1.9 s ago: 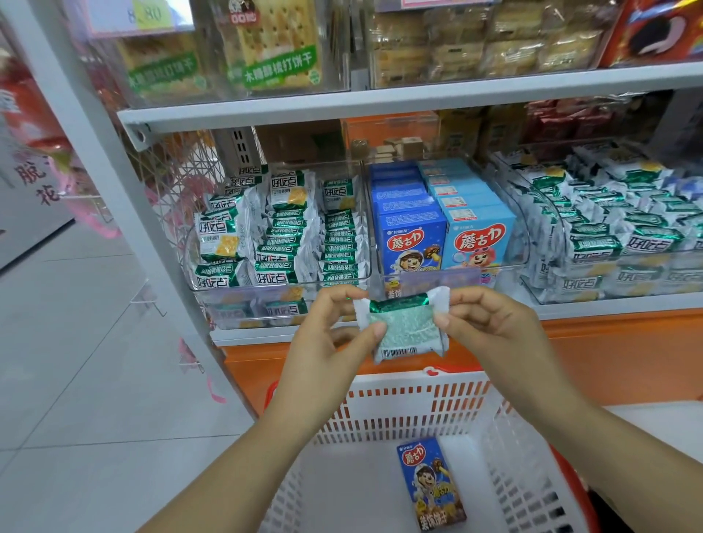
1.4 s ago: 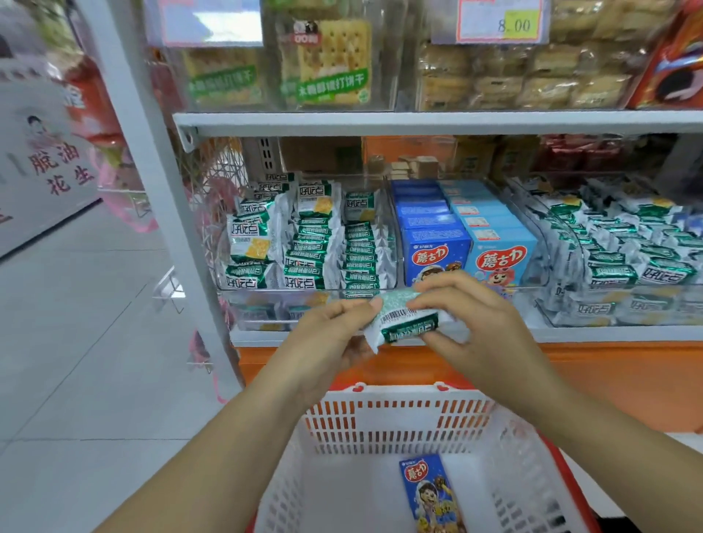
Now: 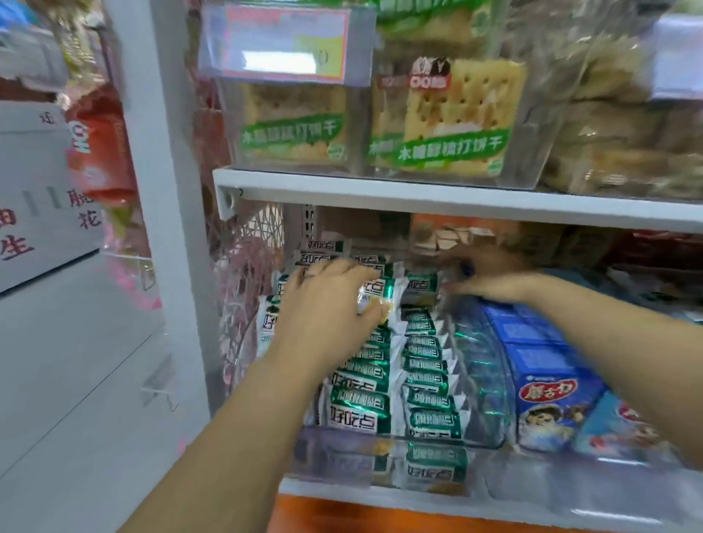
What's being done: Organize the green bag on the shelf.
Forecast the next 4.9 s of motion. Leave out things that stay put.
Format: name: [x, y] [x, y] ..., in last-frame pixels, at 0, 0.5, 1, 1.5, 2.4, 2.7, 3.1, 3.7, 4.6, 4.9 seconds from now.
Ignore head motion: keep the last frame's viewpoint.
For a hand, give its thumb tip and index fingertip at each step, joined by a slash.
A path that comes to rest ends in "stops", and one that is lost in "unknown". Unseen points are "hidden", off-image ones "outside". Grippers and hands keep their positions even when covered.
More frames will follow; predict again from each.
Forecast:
green and white biscuit packet: [371, 299] [369, 297] [377, 294] [392, 310] stops
green and white biscuit packet: [421, 288] [419, 292] [474, 265] outside outside outside outside outside outside outside
left hand: [390, 294]/[379, 261] [388, 291]/[381, 253] [383, 283]/[380, 243] outside [497, 526]/outside [483, 522]/outside outside outside outside/[588, 529] outside
right hand: [435, 290]/[432, 261] [417, 294]/[415, 279] [470, 270]/[469, 247] outside outside outside outside outside outside outside

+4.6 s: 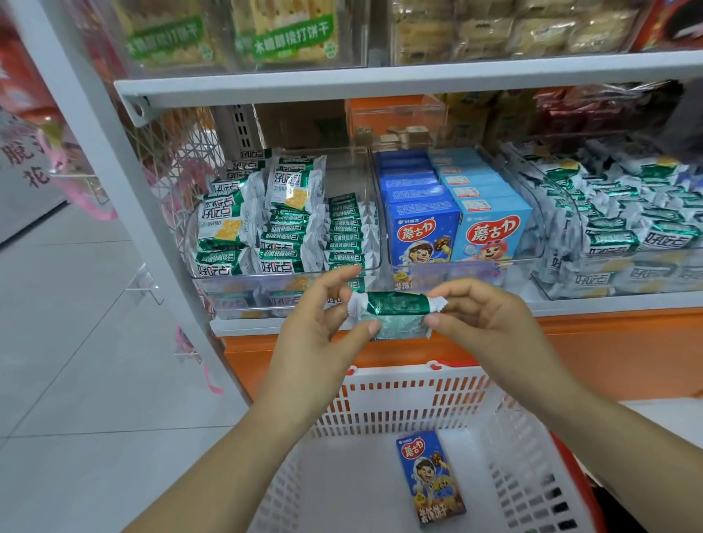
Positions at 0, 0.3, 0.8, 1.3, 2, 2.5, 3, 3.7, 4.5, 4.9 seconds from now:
green and white biscuit packet: [397, 313] [396, 310] [401, 331] [400, 310] [287, 200] [282, 193] stops
green and white biscuit packet: [343, 294] [343, 294] [343, 294] [343, 294] [343, 294] [343, 294] [343, 294] [343, 294] [343, 291] [352, 257]
left hand: [380, 321]/[375, 269] [377, 322]/[374, 276] [377, 309]/[376, 288] [365, 288]/[384, 303] [254, 249]/[236, 208] [252, 261]/[242, 226] [319, 265]/[325, 237] [370, 306]/[359, 279] [364, 260]/[370, 266] [340, 212]/[359, 219]
right hand: [422, 319]/[423, 298] [424, 319]/[422, 298] [428, 298]/[423, 272] [407, 321]/[404, 293] [296, 197]/[292, 180] [286, 191]/[284, 171] [407, 284]/[399, 257] [424, 305]/[408, 266] [425, 309]/[409, 268] [423, 303]/[407, 260]

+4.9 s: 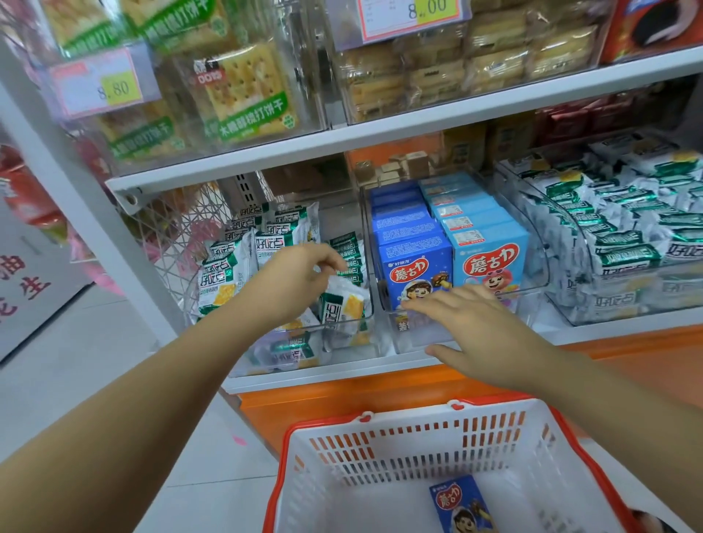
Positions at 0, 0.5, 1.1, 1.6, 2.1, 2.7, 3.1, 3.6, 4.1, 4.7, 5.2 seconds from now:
green and white biscuit packet: [345, 307] [382, 333] [377, 368] [388, 371] [379, 380] [377, 374] [404, 367] [403, 371] [392, 377] [380, 370] [384, 388]
left hand: [326, 264]/[346, 269] [347, 293]/[362, 289] [361, 389]/[349, 360] [374, 387]/[357, 364] [342, 362]/[336, 370] [340, 359]/[347, 355] [369, 395]/[373, 353] [362, 394]/[370, 356] [350, 360]/[361, 370] [360, 380]/[342, 363] [364, 371]/[363, 356]
right hand: [423, 348]/[403, 303] [375, 343]/[370, 302] [397, 386]/[411, 366] [416, 365]/[429, 365] [413, 362]/[402, 365] [401, 360]/[407, 383] [420, 346]/[417, 366] [419, 352]/[419, 364] [413, 346]/[415, 374] [411, 362]/[411, 374] [410, 344]/[404, 353]

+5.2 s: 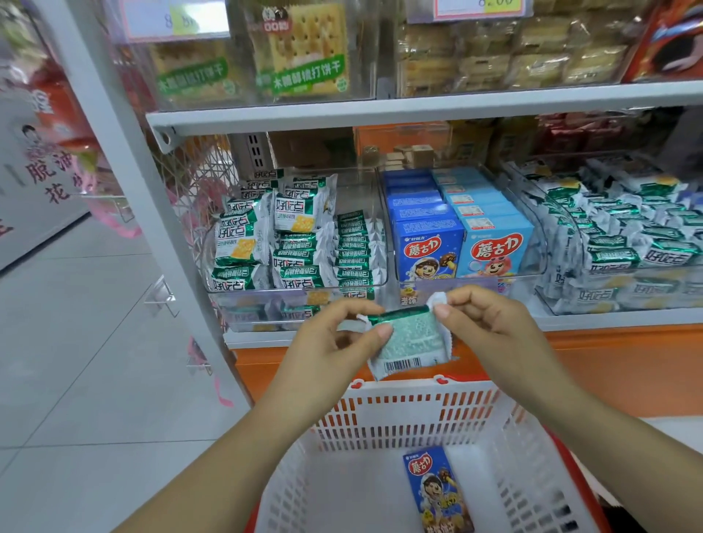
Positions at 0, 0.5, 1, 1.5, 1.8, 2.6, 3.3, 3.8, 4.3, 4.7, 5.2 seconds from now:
green and white biscuit packet: [408, 339] [341, 274] [295, 220] stops
green and white biscuit packet: hidden hidden [331, 298] [331, 298] [336, 297] [349, 295] [337, 236] [396, 331] [406, 329] [395, 332] [408, 327]
left hand: [390, 323]/[390, 309] [299, 264]/[315, 284] [245, 281]/[245, 253] [253, 283]/[249, 251] [256, 287]/[248, 248] [276, 291]/[274, 254] [277, 289]/[273, 251] [378, 327]/[380, 319] [382, 331]/[365, 334] [371, 319]/[376, 340] [375, 339]/[373, 333]
right hand: [433, 304]/[429, 309] [354, 281]/[333, 252] [301, 215]/[301, 191] [313, 275]/[326, 232] [297, 272]/[304, 232] [349, 292]/[352, 276] [348, 229]/[338, 216] [406, 338]/[407, 302] [441, 319]/[444, 323] [422, 332]/[422, 339] [433, 326]/[446, 334]

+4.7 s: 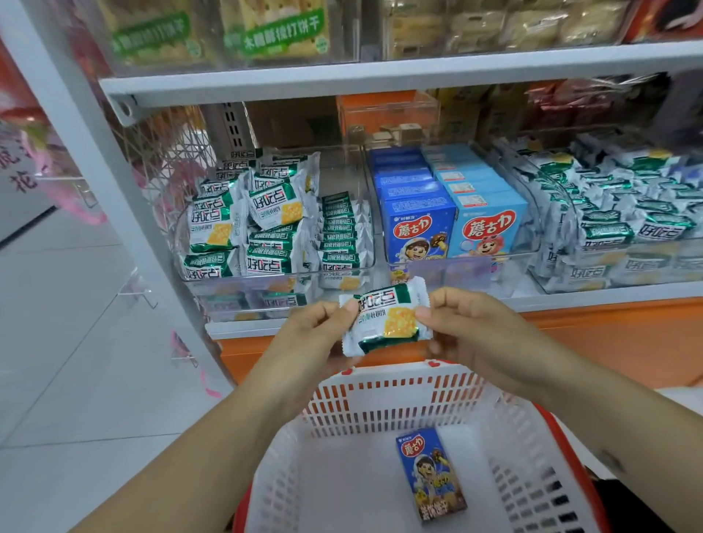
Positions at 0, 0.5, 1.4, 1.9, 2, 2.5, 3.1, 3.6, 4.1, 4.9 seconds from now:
green and white biscuit packet: [386, 316] [400, 311] [396, 310] [397, 302] [395, 310] [372, 280] [332, 276] [338, 289] stops
green and white biscuit packet: hidden hidden hidden hidden hidden hidden hidden [332, 265] [336, 260] [367, 316]
left hand: [360, 303]/[366, 325] [365, 324]/[362, 318] [368, 300]/[361, 282] [366, 303]/[365, 290] [363, 297]/[361, 286] [330, 275]/[338, 275] [212, 258]/[221, 241] [215, 260]/[222, 246] [219, 262]/[222, 248] [367, 320]/[369, 294]
right hand: [415, 315]/[414, 323] [426, 308]/[439, 316] [420, 297]/[429, 292] [425, 298]/[430, 290] [421, 296]/[428, 279] [366, 289]/[357, 259] [329, 268]/[339, 254] [327, 263]/[325, 263] [336, 267]/[337, 249] [346, 333]/[348, 312]

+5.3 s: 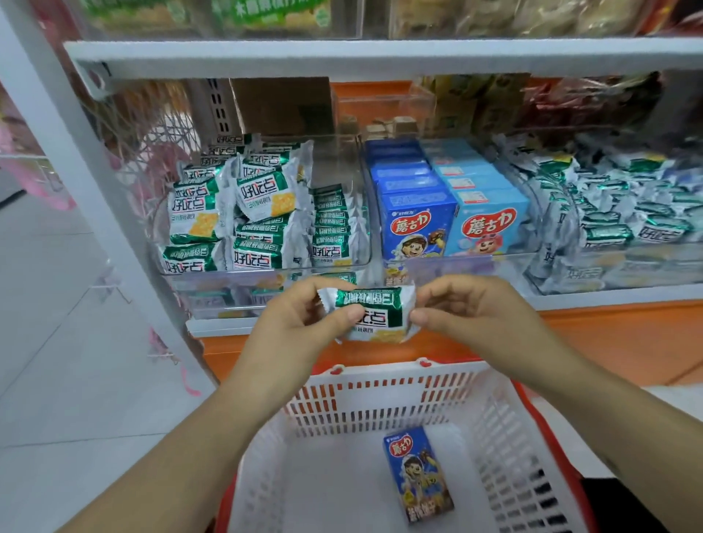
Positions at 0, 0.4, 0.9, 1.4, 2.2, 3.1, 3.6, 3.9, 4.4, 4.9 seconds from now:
green and white biscuit packet: [369, 312] [380, 320] [400, 307] [393, 306] [380, 298] [358, 308] [333, 239] [332, 255] [328, 249] [328, 249]
left hand: [364, 313]/[367, 294] [361, 308]/[371, 311] [366, 337]/[371, 321] [355, 322]/[355, 304] [363, 309]/[351, 247] [328, 284]/[333, 280] [218, 245]/[217, 220] [215, 266]/[205, 232] [217, 270]/[206, 234] [220, 268]/[206, 233]
right hand: [411, 319]/[405, 307] [401, 297]/[418, 311] [419, 287]/[416, 291] [421, 283]/[425, 297] [404, 305]/[401, 295] [342, 325]/[335, 288] [333, 232]/[321, 214] [326, 258]/[326, 242] [330, 239]/[324, 229] [343, 223]/[347, 225]

